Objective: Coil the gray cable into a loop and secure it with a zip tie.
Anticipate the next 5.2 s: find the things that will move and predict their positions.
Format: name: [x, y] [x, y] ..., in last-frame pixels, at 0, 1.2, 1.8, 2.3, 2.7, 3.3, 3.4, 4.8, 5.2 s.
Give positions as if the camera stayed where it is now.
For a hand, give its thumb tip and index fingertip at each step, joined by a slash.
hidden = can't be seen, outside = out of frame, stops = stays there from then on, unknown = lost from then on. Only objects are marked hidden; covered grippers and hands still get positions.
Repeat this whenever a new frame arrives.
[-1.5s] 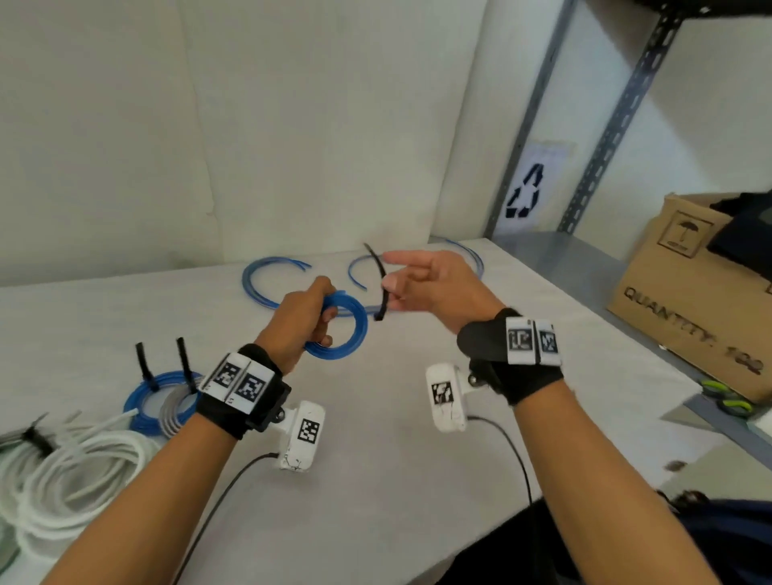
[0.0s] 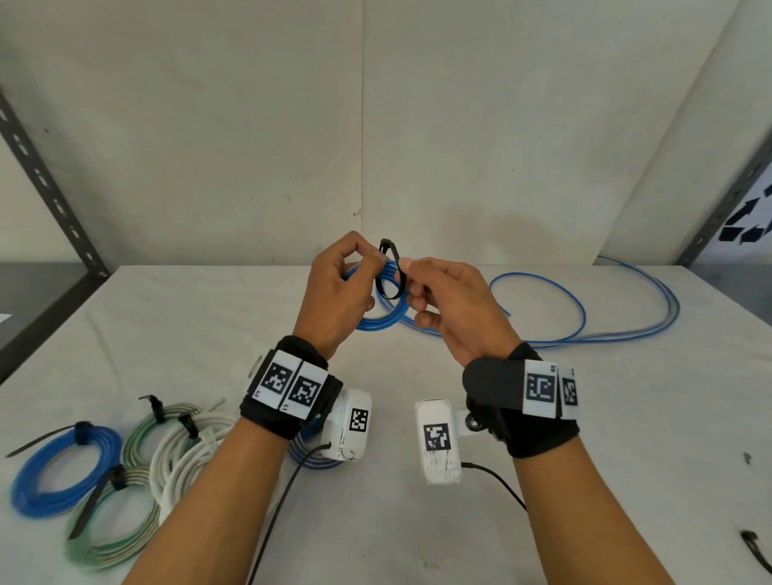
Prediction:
small blue and gray cable coil: [378, 299] [383, 296] [412, 335] [381, 313] [370, 313] [345, 311] [341, 312] [358, 290] [386, 267]
black zip tie: [391, 268] [405, 267] [424, 291] [388, 269] [382, 270] [388, 271] [387, 272] [382, 262] [406, 240]
left hand: [373, 256]/[375, 270] [392, 264]/[388, 277] [410, 285]/[395, 306] [377, 261]/[350, 275] [381, 259]/[345, 276] [376, 251]/[378, 277] [376, 249]/[375, 276] [374, 230]/[366, 258] [380, 246]/[385, 248]
right hand: [405, 263]/[400, 280] [417, 258]/[410, 272] [448, 254]/[434, 264] [405, 269]/[397, 266] [400, 275]/[394, 271] [403, 276]/[400, 269] [402, 278]/[398, 267] [429, 242]/[419, 255] [415, 265]/[406, 264]

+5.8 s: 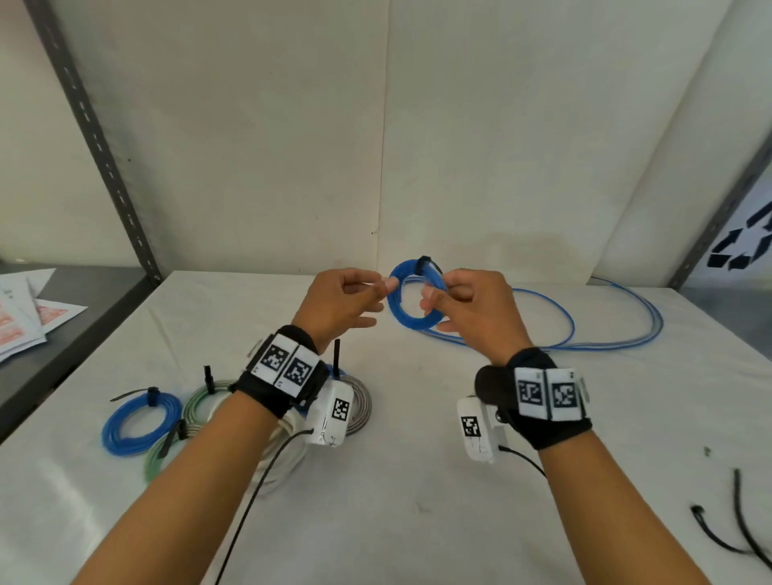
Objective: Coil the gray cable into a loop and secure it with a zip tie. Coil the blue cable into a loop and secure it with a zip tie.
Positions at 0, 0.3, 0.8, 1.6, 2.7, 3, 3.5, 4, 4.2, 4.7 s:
small blue and gray cable coil: [417, 294] [390, 326] [373, 396] [393, 404] stops
black zip tie: [423, 264] [370, 301] [372, 364] hidden hidden hidden hidden hidden [385, 371] [385, 371]
long gray and blue cable: [549, 346] [549, 346] [549, 346] [467, 344] [576, 228] [599, 173] [512, 223] [443, 240] [423, 248] [420, 273]
left hand: [395, 279]/[389, 283] [382, 325]/[392, 317] [352, 387]/[353, 380] [442, 346]/[437, 325] [484, 243]/[471, 260] [481, 229]/[462, 256] [399, 214]/[405, 246] [378, 230]/[398, 232] [357, 241]/[377, 235] [390, 268]/[389, 264]
right hand: [425, 288]/[428, 294] [390, 343]/[383, 330] [384, 379]/[391, 377] [488, 357]/[485, 337] [672, 247]/[660, 257] [702, 203]/[689, 202] [524, 284]/[521, 320] [468, 272]/[464, 266] [450, 261]/[441, 254] [417, 272]/[409, 265]

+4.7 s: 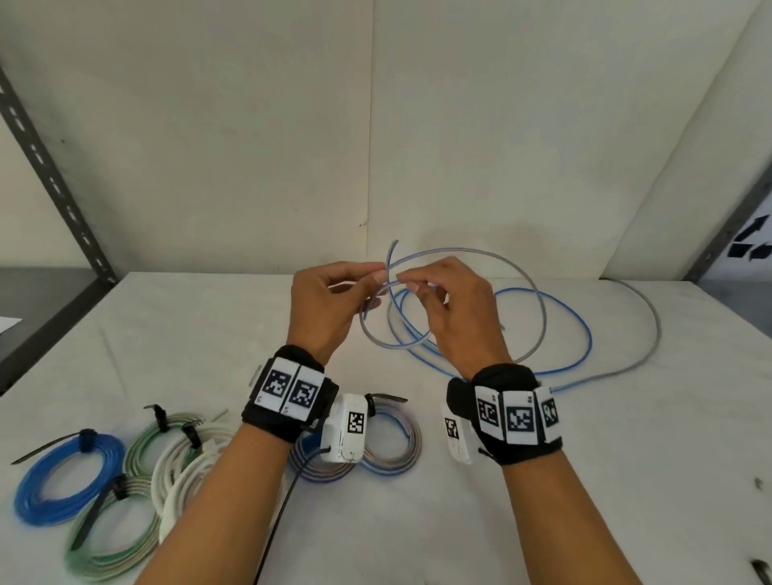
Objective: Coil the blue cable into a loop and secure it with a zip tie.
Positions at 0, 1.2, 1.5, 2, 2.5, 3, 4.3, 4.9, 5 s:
long gray and blue cable: [422, 289] [411, 322] [407, 308] [393, 280] [391, 308] [368, 287] [390, 289] [386, 268] [391, 264]
left hand: [382, 275]/[381, 269] [390, 271]/[391, 318] [396, 270]/[370, 308] [375, 255]/[365, 298] [390, 267]/[379, 306] [361, 247]/[354, 289] [380, 278]/[391, 271] [369, 258]/[379, 251] [373, 257]/[384, 251]
right hand: [415, 279]/[405, 270] [408, 290]/[402, 290] [439, 265]/[434, 260] [472, 248]/[463, 248] [405, 279]/[398, 275] [403, 272]/[398, 275] [417, 266]/[412, 260] [418, 275]/[418, 267] [423, 270]/[426, 269]

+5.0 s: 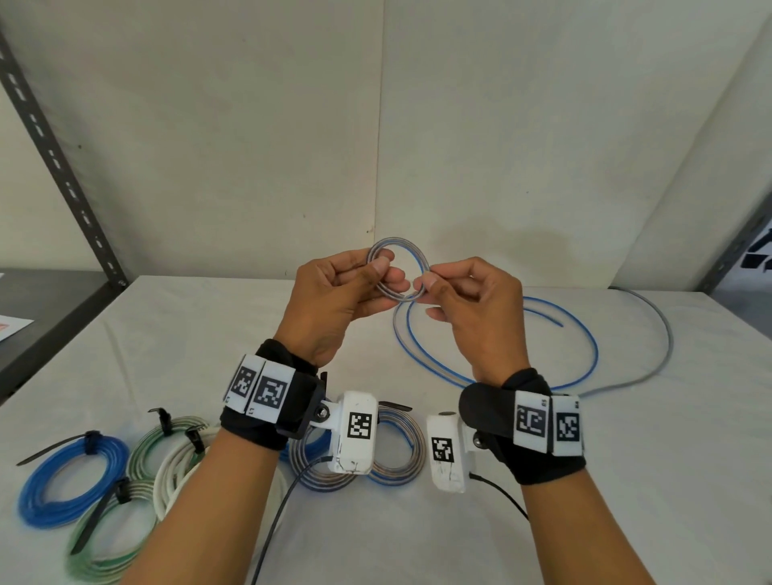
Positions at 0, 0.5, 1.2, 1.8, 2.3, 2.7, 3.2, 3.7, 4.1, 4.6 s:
long gray and blue cable: [398, 269] [400, 330] [359, 274] [378, 268] [394, 330] [383, 294] [370, 272] [393, 292] [391, 317] [387, 288]
left hand: [380, 262]/[391, 256] [395, 269]/[404, 321] [327, 243]/[327, 267] [343, 244]/[361, 269] [396, 277]/[387, 331] [359, 240]/[366, 289] [330, 232]/[344, 263] [386, 277]/[389, 276] [383, 302]/[389, 304] [377, 266]/[381, 265]
right hand: [430, 276]/[433, 275] [414, 300]/[407, 301] [406, 277]/[405, 289] [407, 273]/[413, 271] [402, 310]/[397, 308] [412, 278]/[406, 268] [393, 278]/[405, 267] [416, 284]/[425, 273] [409, 307]/[414, 296] [417, 272]/[417, 266]

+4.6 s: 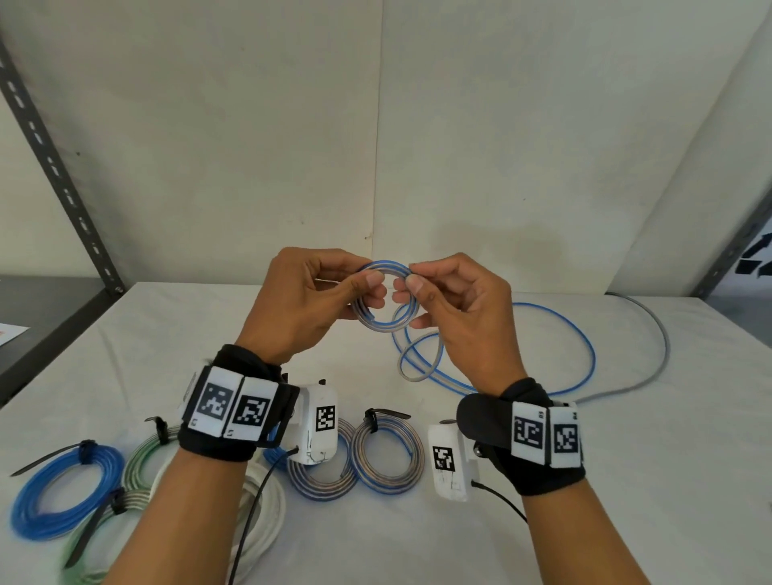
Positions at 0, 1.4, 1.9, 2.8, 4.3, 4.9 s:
long gray and blue cable: [386, 296] [395, 251] [389, 336] [373, 274] [391, 309] [383, 284]
left hand: [375, 273]/[379, 272] [367, 247]/[373, 244] [392, 269]/[382, 328] [340, 228]/[370, 266] [383, 296]/[384, 280] [363, 272]/[369, 271]
right hand: [415, 279]/[415, 273] [425, 267]/[432, 242] [406, 312]/[389, 299] [403, 280]/[415, 276] [420, 289]/[419, 282] [425, 271]/[420, 262]

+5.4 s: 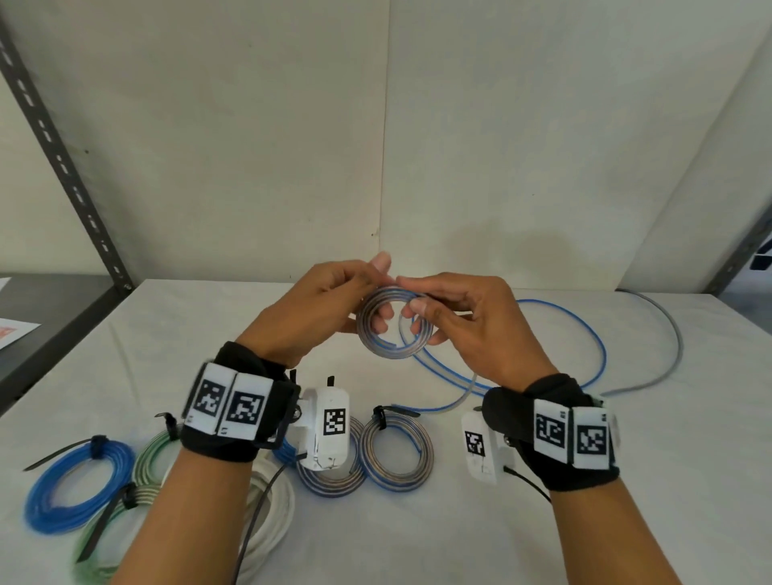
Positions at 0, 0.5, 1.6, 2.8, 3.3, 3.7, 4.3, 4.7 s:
long gray and blue cable: [394, 322] [402, 330] [402, 268] [382, 282] [384, 281] [389, 340] [378, 281] [396, 328]
left hand: [386, 262]/[397, 297] [402, 276]/[409, 297] [371, 258]/[380, 249] [343, 235]/[361, 271] [346, 237]/[381, 278] [387, 282]/[382, 330] [342, 235]/[352, 270] [392, 268]/[399, 310]
right hand: [417, 301]/[399, 283] [422, 304]/[422, 297] [439, 263]/[439, 256] [428, 270]/[419, 265] [414, 281]/[418, 261] [402, 320]/[394, 305] [404, 283]/[413, 269] [412, 309]/[409, 296]

